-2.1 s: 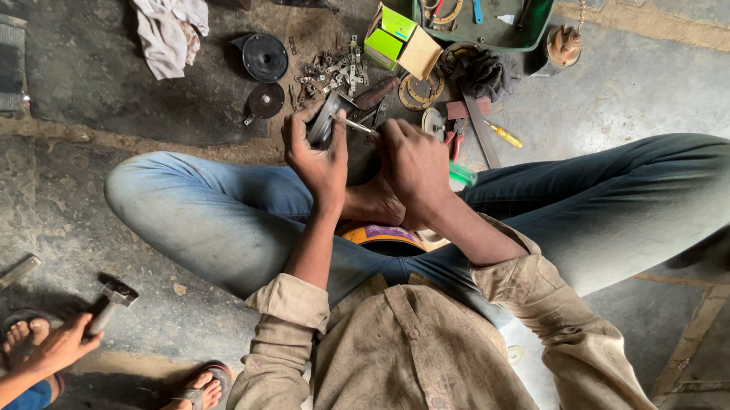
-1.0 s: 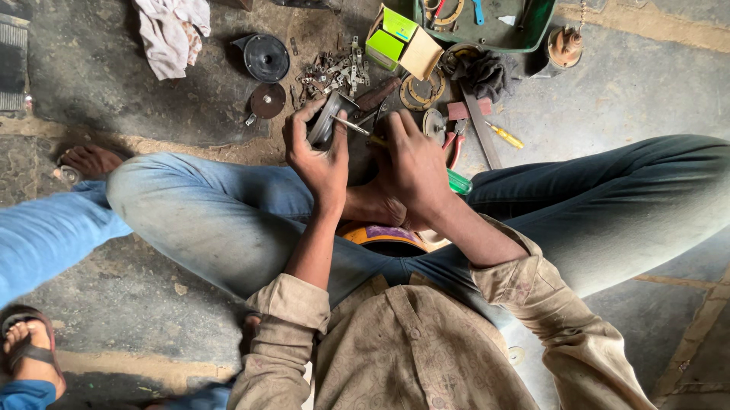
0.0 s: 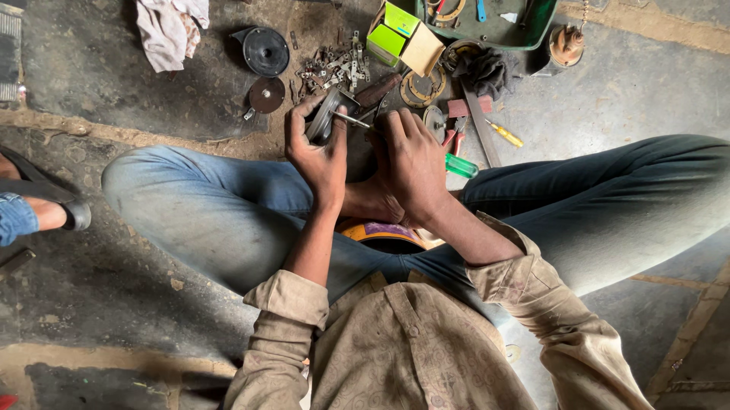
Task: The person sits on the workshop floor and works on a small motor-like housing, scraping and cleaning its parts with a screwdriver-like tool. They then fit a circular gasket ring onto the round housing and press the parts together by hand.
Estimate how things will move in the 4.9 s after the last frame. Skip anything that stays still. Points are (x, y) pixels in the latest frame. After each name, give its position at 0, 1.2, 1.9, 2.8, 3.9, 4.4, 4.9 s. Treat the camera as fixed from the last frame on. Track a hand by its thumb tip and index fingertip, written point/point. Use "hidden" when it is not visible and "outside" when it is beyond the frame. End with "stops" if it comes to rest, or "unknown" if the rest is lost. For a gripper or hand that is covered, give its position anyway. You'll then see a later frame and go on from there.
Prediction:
black round horn housing: (330, 115) (336, 115) (332, 116) (336, 115) (343, 119) (348, 121) (326, 114)
green-handled screwdriver: (406, 143) (411, 149) (407, 142) (407, 146) (400, 173) (402, 173) (416, 147)
left hand: (343, 110)/(322, 101) (348, 114)/(326, 96) (346, 111)/(324, 99) (350, 112)/(328, 96) (360, 117)/(341, 100) (362, 118)/(345, 102) (337, 112)/(317, 101)
right hand: (371, 139)/(385, 128) (373, 134)/(389, 132) (374, 139)/(377, 127) (370, 134)/(386, 132) (369, 132)/(374, 148) (373, 128)/(372, 154) (383, 122)/(391, 116)

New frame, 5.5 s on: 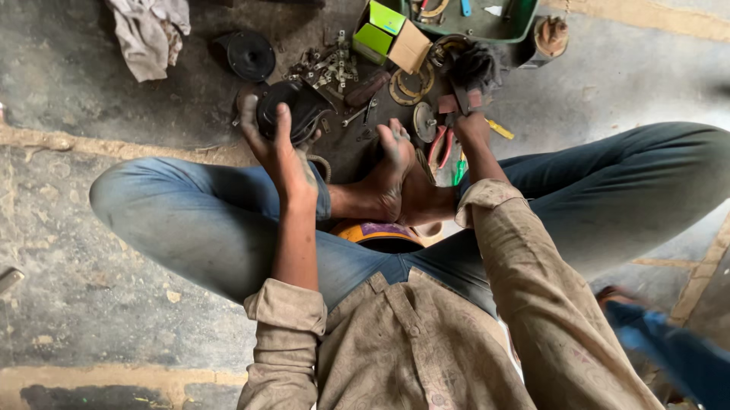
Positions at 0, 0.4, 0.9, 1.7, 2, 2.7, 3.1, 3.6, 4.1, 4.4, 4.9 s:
black round horn housing: (290, 110) (258, 110) (260, 120) (183, 136) (200, 133) (308, 112) (336, 130) hidden hidden hidden hidden
black horn housing with flared mouth: (249, 56) (249, 56) (249, 56) (249, 56) (249, 56) (334, 24) (346, 7) (351, 29) (338, 65) (330, 69) (336, 82)
brown wooden-handled tool: (367, 88) (367, 88) (364, 82) (408, 92) stops
left hand: (281, 107)/(250, 97) (240, 114)/(235, 114) (244, 120)/(245, 112) (187, 148)/(176, 150) (200, 144)/(191, 147) (302, 122)/(286, 122) (330, 116)/(318, 110) (314, 101)/(290, 95) (342, 121)/(303, 94) (325, 118)/(294, 100) (318, 121)/(290, 100)
right hand: (456, 103)/(463, 114) (413, 80)/(421, 73) (371, 90)/(366, 83) (335, 129)/(344, 126) (260, 90)/(278, 47) (386, 13)/(315, 18) (422, 4)/outside (428, 22)/(315, 10) (391, 65)/(357, 53) (439, 80)/(453, 74) (450, 122)/(479, 127)

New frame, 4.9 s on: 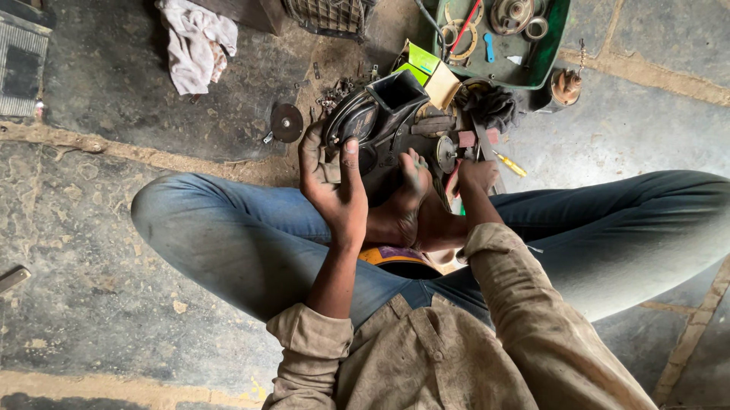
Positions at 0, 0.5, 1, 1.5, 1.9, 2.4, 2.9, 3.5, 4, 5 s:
black horn housing with flared mouth: (374, 110) (357, 124) (353, 117) (346, 118) (344, 117) (343, 118) (347, 126) (343, 126) (348, 128) (353, 130)
green-handled screwdriver: (464, 196) (468, 141) (405, 183) (399, 185) (401, 188) (403, 185) (411, 172) (410, 161) (414, 167) (428, 166)
left hand: (353, 144)/(327, 123) (340, 135)/(313, 109) (345, 125)/(325, 108) (345, 125)/(318, 107) (351, 125)/(322, 109) (354, 126)/(323, 113) (360, 128)/(335, 117) (355, 126)/(336, 115) (361, 129)/(341, 114) (366, 130)/(346, 114)
right hand: (463, 155)/(489, 162) (481, 102)/(482, 107) (423, 208)/(412, 181) (424, 214)/(420, 197) (435, 202)/(418, 212) (441, 198)/(422, 219) (437, 199)/(446, 185) (426, 177)/(437, 166) (413, 175)/(425, 169) (406, 164)/(418, 157)

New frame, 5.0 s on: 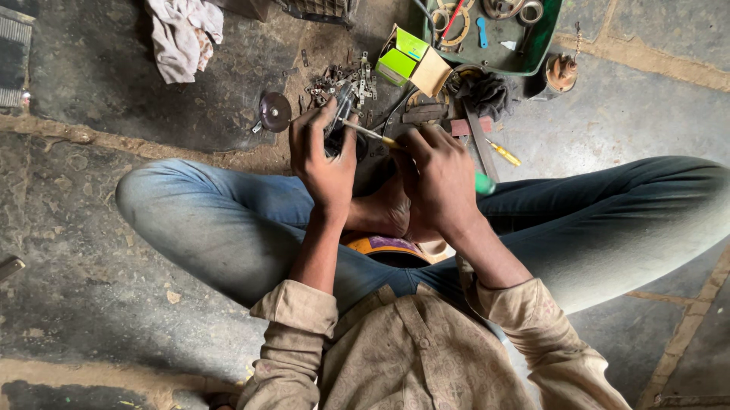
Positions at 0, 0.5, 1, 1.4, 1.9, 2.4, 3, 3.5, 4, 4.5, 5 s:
black horn housing with flared mouth: (339, 118) (341, 117) (363, 129) (370, 134) stops
left hand: (354, 119)/(333, 102) (350, 123)/(334, 100) (359, 130)/(351, 101) (376, 146)/(374, 109) (366, 140)/(373, 110) (365, 146)/(370, 104) (369, 144)/(375, 108) (366, 145)/(373, 105) (369, 145)/(375, 106) (365, 137)/(369, 103) (367, 143)/(370, 103)
right hand: (394, 153)/(407, 146) (389, 152)/(400, 137) (372, 142)/(377, 123) (384, 129)/(391, 122) (382, 133)/(387, 124) (382, 134)/(389, 122) (383, 131)/(392, 124) (381, 128)/(389, 120) (379, 128)/(388, 123) stops

